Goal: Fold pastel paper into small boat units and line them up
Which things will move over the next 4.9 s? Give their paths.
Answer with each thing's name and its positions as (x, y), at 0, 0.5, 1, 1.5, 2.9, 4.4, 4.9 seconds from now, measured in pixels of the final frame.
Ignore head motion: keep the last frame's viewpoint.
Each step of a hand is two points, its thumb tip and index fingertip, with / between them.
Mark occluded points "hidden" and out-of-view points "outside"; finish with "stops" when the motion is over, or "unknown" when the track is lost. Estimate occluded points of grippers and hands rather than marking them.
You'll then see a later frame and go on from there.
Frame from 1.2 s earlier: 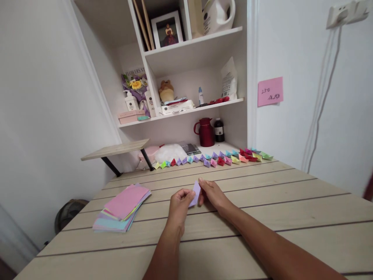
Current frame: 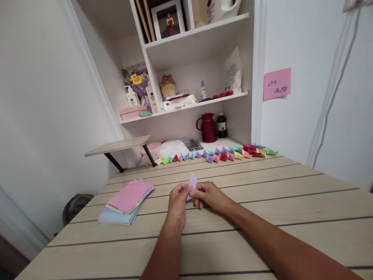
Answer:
purple paper boat: (192, 187) (192, 186) (201, 189) (198, 192) (200, 191) (202, 189) (210, 178)
left hand: (193, 185)/(193, 190) (193, 186)/(193, 190) (198, 189)/(198, 193) (199, 199)/(195, 190) (196, 199)/(202, 200) (195, 193)/(194, 185) (191, 199)/(194, 193)
right hand: (190, 195)/(194, 200) (192, 196)/(195, 198) (201, 179)/(204, 187) (209, 194)/(199, 186) (208, 187)/(203, 190) (206, 188)/(202, 189) (221, 170)/(211, 164)

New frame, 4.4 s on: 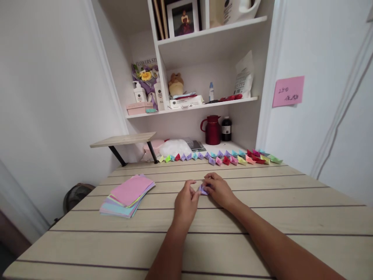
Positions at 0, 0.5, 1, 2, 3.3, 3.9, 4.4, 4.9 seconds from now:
purple paper boat: (203, 190) (211, 179) (211, 179) (213, 184) (209, 180) stops
left hand: (197, 193)/(196, 185) (192, 198)/(195, 192) (200, 185)/(204, 172) (212, 189)/(212, 191) (209, 190)/(210, 188) (202, 186)/(203, 184) (203, 184)/(207, 181) (202, 184)/(206, 181)
right hand: (207, 189)/(203, 190) (223, 172)/(214, 165) (225, 180)/(223, 184) (224, 185)/(210, 179) (225, 176)/(217, 167) (221, 178)/(215, 172) (218, 183)/(210, 178) (217, 182)/(208, 181)

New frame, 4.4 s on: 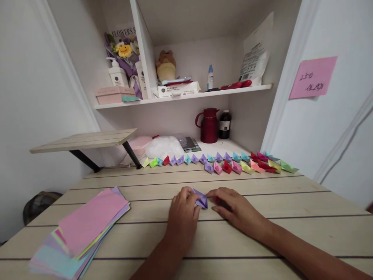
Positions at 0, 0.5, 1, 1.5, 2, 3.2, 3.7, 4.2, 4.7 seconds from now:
purple paper boat: (200, 200) (201, 201) (198, 197) (198, 198) (200, 198) (202, 199) (202, 200) (201, 176) (201, 167)
left hand: (196, 208)/(202, 203) (195, 206)/(201, 202) (194, 207)/(198, 201) (195, 207)/(200, 205) (195, 206)/(201, 205) (180, 202)/(187, 199) (181, 200)/(189, 199) stops
right hand: (217, 207)/(207, 199) (215, 205)/(204, 203) (212, 208)/(201, 202) (215, 206)/(202, 199) (214, 208)/(202, 202) (216, 197)/(220, 198) (210, 213)/(210, 203) (207, 180)/(207, 183) (206, 168)/(206, 170)

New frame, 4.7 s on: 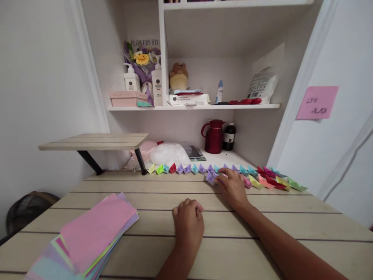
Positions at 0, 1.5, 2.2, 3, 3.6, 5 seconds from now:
left hand: (194, 214)/(203, 213) (196, 214)/(204, 215) (192, 208)/(199, 210) (201, 179)/(201, 175) (202, 180)/(205, 179) outside
right hand: (217, 179)/(216, 181) (216, 180)/(214, 180) (205, 209)/(198, 207) (213, 225)/(209, 227) (213, 227)/(208, 224) (215, 223)/(209, 219)

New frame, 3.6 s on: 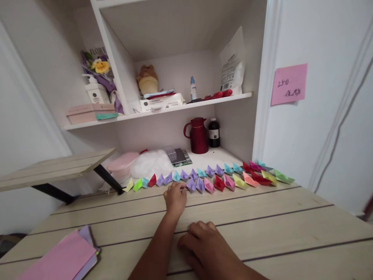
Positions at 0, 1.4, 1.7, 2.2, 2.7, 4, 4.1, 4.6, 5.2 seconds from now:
pink paper sheet: (61, 259) (61, 259) (61, 259) (68, 266) (57, 271) (162, 243) (167, 251) outside (169, 277)
left hand: (183, 190)/(187, 189) outside outside outside/(77, 250) (75, 271)/(75, 253) (143, 237)/(151, 226) (149, 241)/(154, 230) (174, 277)/(182, 257) (163, 262)/(174, 247)
right hand: (189, 254)/(183, 252) (190, 250)/(186, 243) (191, 249)/(189, 240) (192, 250)/(188, 239) (192, 250)/(189, 238) (202, 232)/(183, 230) (199, 235)/(181, 232) (198, 249)/(199, 217) (186, 271)/(175, 257)

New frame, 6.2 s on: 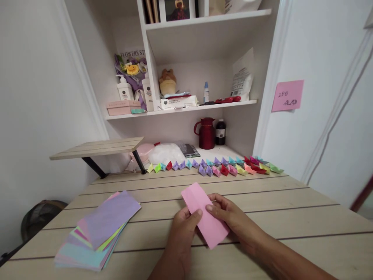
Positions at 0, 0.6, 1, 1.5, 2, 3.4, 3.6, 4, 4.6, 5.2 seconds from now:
pink paper sheet: (205, 215) (202, 215) (208, 220) (208, 224) (199, 214) (207, 214) (207, 215) (206, 219) (199, 205) (214, 213)
left hand: (205, 210)/(204, 204) (201, 208)/(201, 204) (204, 210)/(204, 206) (209, 211)/(215, 218) (171, 201)/(173, 197) (201, 235)/(218, 230) (200, 233)/(218, 232) (204, 229)/(214, 229) (198, 206)/(198, 213) (193, 203)/(197, 215)
right hand: (208, 207)/(206, 206) (207, 217)/(206, 212) (209, 211)/(206, 206) (217, 201)/(214, 179) (218, 216)/(218, 218) (225, 198)/(224, 198) (215, 203)/(220, 208) (215, 215)/(211, 208) (213, 196)/(207, 195) (210, 208)/(215, 214)

